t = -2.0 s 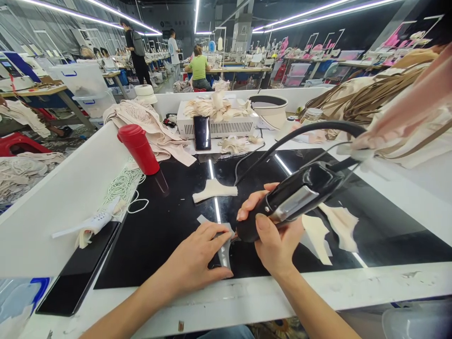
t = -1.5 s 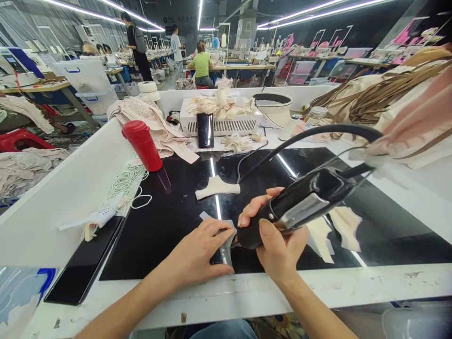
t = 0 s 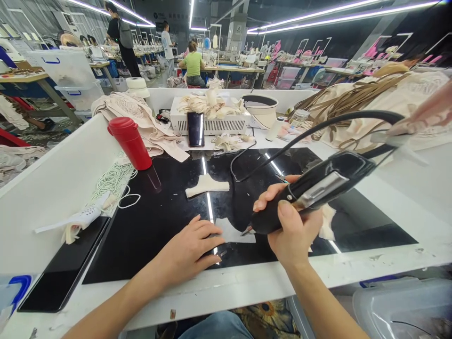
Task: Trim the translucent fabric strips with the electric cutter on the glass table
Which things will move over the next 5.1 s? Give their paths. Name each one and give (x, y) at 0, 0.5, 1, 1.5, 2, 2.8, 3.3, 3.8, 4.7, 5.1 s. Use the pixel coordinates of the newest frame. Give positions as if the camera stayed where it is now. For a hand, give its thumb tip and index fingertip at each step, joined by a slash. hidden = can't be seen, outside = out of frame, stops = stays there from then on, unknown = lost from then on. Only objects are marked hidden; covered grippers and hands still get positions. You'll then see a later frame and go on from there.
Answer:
black electric cutter: (312, 190) (286, 198) (289, 197) (284, 204) (281, 212) (303, 193) (311, 189) (304, 187) (327, 169) (327, 169)
translucent fabric strip: (229, 231) (225, 229) (225, 233) (222, 235) (219, 238) (230, 232) (231, 231) (232, 230) (215, 243) (208, 229)
left hand: (218, 259)/(227, 245) (218, 257)/(229, 246) (216, 261)/(229, 244) (216, 264)/(228, 244) (217, 268)/(226, 250) (221, 260)/(234, 239) (221, 260)/(235, 241) (222, 260)/(236, 241) (213, 232)/(216, 234) (206, 222)/(206, 215)
right hand: (276, 199)/(287, 182) (253, 209)/(265, 189) (258, 206)/(268, 187) (251, 216)/(261, 194) (247, 228)/(257, 202) (268, 201)/(280, 184) (276, 194)/(289, 180) (274, 192)/(287, 178) (222, 226)/(215, 222) (219, 217)/(220, 225)

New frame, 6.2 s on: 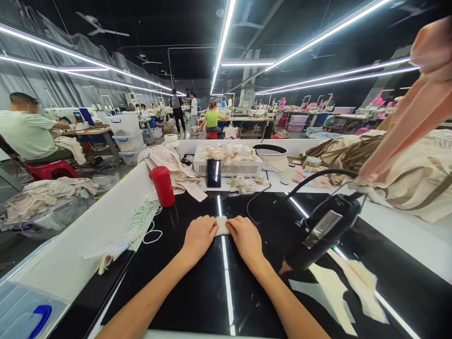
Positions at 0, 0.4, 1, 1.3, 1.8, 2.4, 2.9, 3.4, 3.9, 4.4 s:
translucent fabric strip: (315, 293) (315, 293) (315, 293) (315, 293) (310, 293) (363, 305) (327, 313) (299, 304) (283, 330) (246, 308)
left hand: (216, 226)/(216, 229) (216, 228)/(215, 230) (237, 247)/(237, 252) (270, 291)/(273, 297) (288, 308)/(292, 311) (313, 326)/(322, 317) (321, 311)/(310, 313) (294, 288)/(284, 295) (291, 328)/(282, 317) (244, 286)/(239, 293)
right hand: (229, 222)/(226, 226) (229, 224)/(226, 226) (298, 305)/(289, 307) (349, 304)/(336, 302) (318, 290)/(310, 284) (355, 283)/(356, 299) (328, 314)/(320, 318) (312, 323)/(299, 305) (302, 321)/(280, 297) (275, 314)/(269, 322)

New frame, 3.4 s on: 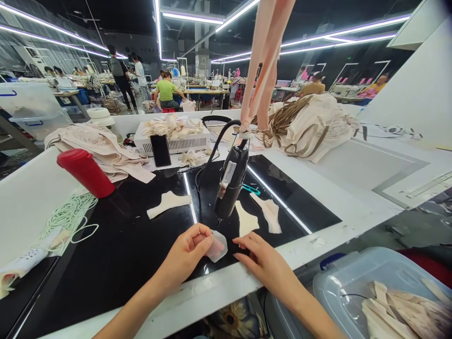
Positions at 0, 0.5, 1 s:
translucent fabric strip: (217, 246) (203, 269) (182, 265)
left hand: (216, 236)/(213, 243) (213, 265)/(210, 260) (182, 248)/(180, 255)
right hand: (238, 253)/(232, 244) (221, 256)/(211, 245) (208, 259)/(206, 266)

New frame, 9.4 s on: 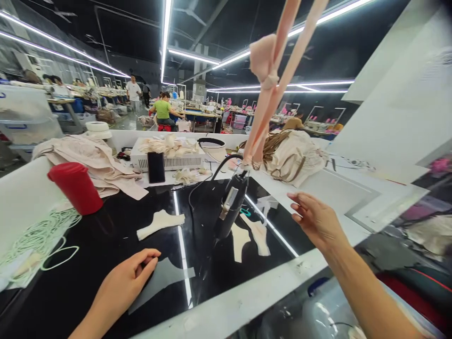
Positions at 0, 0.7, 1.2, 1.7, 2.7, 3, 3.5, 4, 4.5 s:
translucent fabric strip: (267, 204) (281, 219) (278, 227) (310, 212) (260, 266) (225, 276) (197, 287) (175, 278) (171, 276)
left hand: (157, 258)/(159, 256) (188, 275)/(192, 274) (266, 259)/(276, 259) (261, 227)/(266, 221) (257, 275)/(256, 277) (225, 283)/(222, 291) (194, 295)/(196, 300) (163, 281)/(159, 293) (155, 274)/(142, 296)
right hand: (292, 196)/(291, 198) (300, 204)/(295, 207) (303, 217)/(295, 222) (337, 214)/(329, 217) (267, 257)/(259, 267) (243, 261)/(225, 271) (199, 276)/(203, 290) (198, 262)/(201, 280) (197, 262)/(201, 280)

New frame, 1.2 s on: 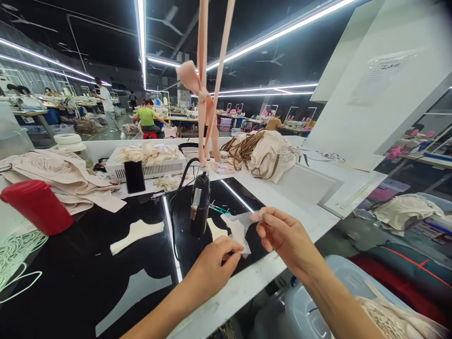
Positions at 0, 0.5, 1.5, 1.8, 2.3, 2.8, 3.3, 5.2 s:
translucent fabric strip: (138, 292) (138, 292) (138, 292) (138, 292) (138, 292) hidden hidden (141, 301)
translucent fabric strip: (240, 224) (270, 207) (226, 265) (195, 279) (169, 295) (145, 289) (141, 288) (131, 304)
left hand: (238, 256)/(248, 255) (238, 226)/(243, 219) (225, 273)/(225, 276) (194, 287)/(194, 295) (166, 305)/(169, 309) (131, 295)/(128, 308) (122, 289)/(109, 315) (110, 326)/(111, 336)
right hand: (261, 212)/(257, 218) (292, 206)/(289, 210) (231, 255)/(228, 266) (208, 262)/(197, 274) (167, 283)/(176, 297) (167, 270)/(174, 287) (166, 270)/(174, 287) (136, 290)/(146, 307)

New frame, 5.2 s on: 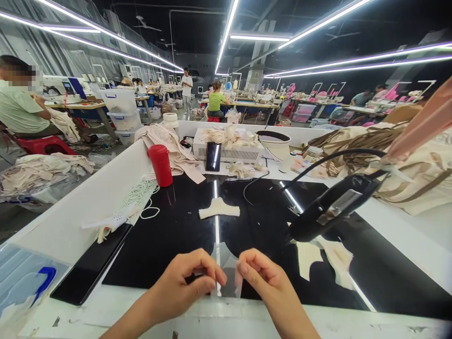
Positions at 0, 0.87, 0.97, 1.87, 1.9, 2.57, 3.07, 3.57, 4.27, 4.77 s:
translucent fabric strip: (226, 266) (226, 263) (228, 264) (224, 258) (225, 258) (223, 260) (222, 259) (220, 259) (225, 254) (231, 259)
translucent fabric strip: (229, 268) (227, 260) (228, 262) (224, 255) (224, 255) (223, 258) (222, 257) (221, 257) (225, 252) (232, 260)
left hand: (219, 278)/(215, 284) (226, 260)/(221, 266) (226, 260)/(222, 266) (213, 259)/(220, 260) (213, 259)/(220, 259) (213, 259)/(219, 262) (211, 257)/(220, 257) (209, 259)/(215, 259) (224, 263)/(228, 256) (233, 274)/(229, 263)

